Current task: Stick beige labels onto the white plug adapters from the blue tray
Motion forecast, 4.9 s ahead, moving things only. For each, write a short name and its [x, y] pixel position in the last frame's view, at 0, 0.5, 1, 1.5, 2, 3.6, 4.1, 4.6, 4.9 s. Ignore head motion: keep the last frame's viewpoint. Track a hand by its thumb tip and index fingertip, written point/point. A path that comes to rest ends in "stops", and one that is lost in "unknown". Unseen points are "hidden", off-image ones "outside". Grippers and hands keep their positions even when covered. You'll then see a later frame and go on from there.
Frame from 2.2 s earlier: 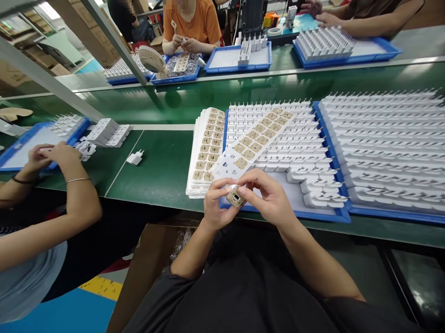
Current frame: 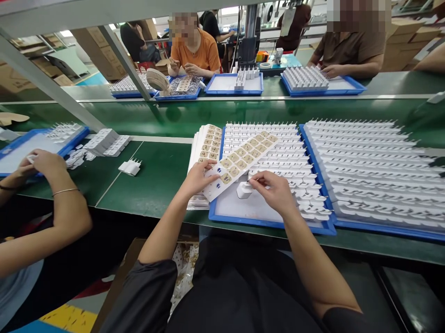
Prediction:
white plug adapter: [245, 189] [214, 195] [205, 179] [211, 176] [228, 149] [247, 164] stops
long sheet of beige labels: [238, 165] [236, 164] [237, 166] [240, 173] [272, 161] [277, 171] [279, 172] stops
left hand: [219, 175]/[217, 163] [219, 203]/[215, 184] [209, 179]/[208, 177] [219, 183]/[217, 178] [236, 157]/[231, 155] [251, 152]/[252, 162] unknown
right hand: [248, 180]/[250, 183] [229, 186]/[230, 191] [225, 184]/[221, 183] [243, 166]/[228, 160] [299, 145]/[301, 142] [260, 181]/[257, 185] [258, 184]/[257, 180] [261, 186]/[258, 177] [270, 182]/[263, 173]

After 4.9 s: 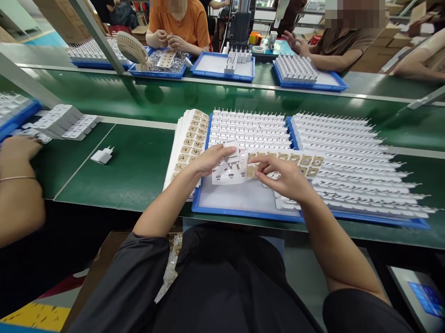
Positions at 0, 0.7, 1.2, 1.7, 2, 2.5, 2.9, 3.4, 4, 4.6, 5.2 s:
white plug adapter: [233, 155] [213, 202] [214, 197] [216, 198] [217, 201] [227, 199] [222, 199] stops
beige label: [251, 171] [235, 186] [232, 190] [236, 190] [239, 195] [237, 203] [236, 203] [226, 202] stops
left hand: [239, 147]/[238, 155] [215, 209]/[228, 200] [217, 200]/[226, 195] [216, 200]/[229, 195] [224, 212]/[232, 195] [229, 212]/[232, 188] [231, 213]/[226, 186] [230, 214]/[224, 194] [231, 213]/[225, 194] [231, 211]/[224, 193] [229, 210]/[222, 194]
right hand: [256, 173]/[250, 164] [242, 186]/[239, 183] [236, 194]/[233, 189] [243, 195]/[243, 185] [247, 192]/[246, 193] [242, 197]/[242, 197] [240, 196]/[240, 196] [233, 197]/[233, 196] [233, 197]/[233, 196] [230, 196]/[231, 195] [227, 196]/[230, 191]

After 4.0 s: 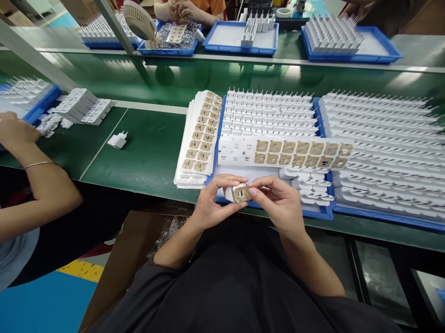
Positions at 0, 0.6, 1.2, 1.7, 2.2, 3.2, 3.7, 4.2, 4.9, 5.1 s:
white plug adapter: [236, 193] [238, 193] [236, 191] [238, 190] [238, 189] [237, 194] [224, 190] [118, 142] [109, 137] [108, 137]
beige label: [241, 193] [240, 193] [237, 192] [236, 193] [238, 190] [237, 197] [225, 193] [178, 231] hidden hidden
left hand: [245, 205]/[240, 185] [245, 203]/[240, 185] [243, 201]/[237, 185] [244, 198]/[235, 185] [241, 196]/[231, 186] [244, 199]/[235, 198] [232, 194]/[220, 185] [124, 143]/[113, 140] [126, 139]/[105, 129] [163, 138]/[151, 126]
right hand: [249, 189]/[249, 188] [245, 188]/[247, 187] [242, 187]/[246, 182] [234, 186]/[242, 184] [232, 195]/[237, 182] [241, 188]/[239, 188] [233, 195]/[228, 197] [184, 233]/[174, 234] [292, 174]/[287, 166] [297, 171]/[295, 173]

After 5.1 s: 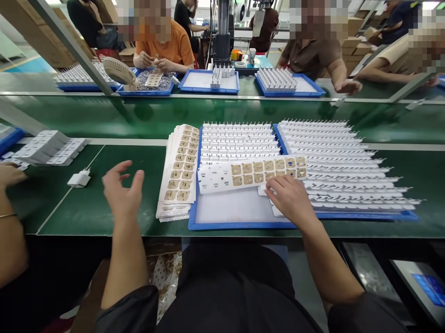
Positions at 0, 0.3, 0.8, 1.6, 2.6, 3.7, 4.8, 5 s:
white plug adapter: [264, 190] [252, 201] [220, 206] [222, 190] [222, 208] [228, 213] stops
beige label: hidden hidden [235, 185] [234, 182] [227, 216] stops
left hand: [142, 172]/[129, 161] [212, 200]/[213, 201] [226, 204]/[225, 199] [215, 182]/[219, 181] [231, 214]/[228, 201] [235, 220]/[234, 205] stops
right hand: [269, 187]/[268, 188] [262, 196]/[264, 197] [237, 198]/[238, 199] [234, 177]/[231, 180] [231, 209]/[232, 208] [238, 206]/[239, 200] [233, 207]/[235, 196] [233, 206]/[235, 196]

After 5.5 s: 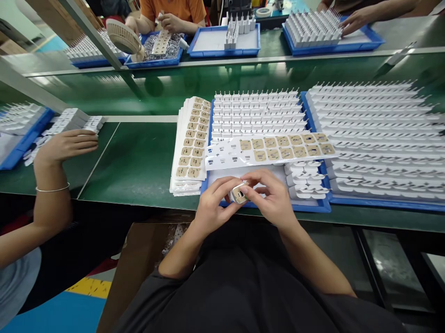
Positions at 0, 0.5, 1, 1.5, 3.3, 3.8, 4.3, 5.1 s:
white plug adapter: [238, 193] [241, 193] [241, 192] [236, 194] [98, 156] stops
left hand: [242, 197]/[242, 183] [243, 194]/[244, 181] [242, 194]/[241, 182] [241, 195]/[238, 186] [108, 152]/[98, 150] [235, 137]/[235, 137] [240, 133]/[239, 136] [239, 132]/[238, 130]
right hand: [241, 188]/[240, 180] [242, 187]/[242, 181] [240, 195]/[243, 186] [242, 192]/[240, 190] [260, 160]/[251, 155] [243, 149]/[238, 134] [244, 138]/[238, 135] [248, 132]/[245, 136]

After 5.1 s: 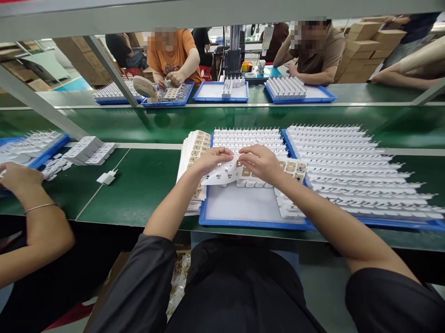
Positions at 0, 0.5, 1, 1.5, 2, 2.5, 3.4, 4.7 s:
white plug adapter: hidden [222, 179] [223, 181] [218, 186] [233, 195] [228, 195] [230, 198] [232, 199]
long sheet of beige labels: [254, 171] [241, 160] stops
beige label: [240, 170] [245, 166] [248, 201] [241, 209] [235, 211] [231, 215] [235, 203] [234, 200]
left hand: [234, 159]/[233, 157] [218, 149]/[219, 147] [222, 187]/[224, 182] [220, 191]/[219, 180] [236, 204]/[233, 188] [234, 204]/[234, 187] [231, 208]/[225, 192] [231, 211]/[230, 193]
right hand: [241, 159]/[239, 162] [253, 165]/[252, 167] [253, 196]/[253, 197] [245, 205]/[245, 206] [237, 206]/[237, 206] [233, 208]/[235, 209] [239, 196]/[240, 195] [239, 194]/[240, 192]

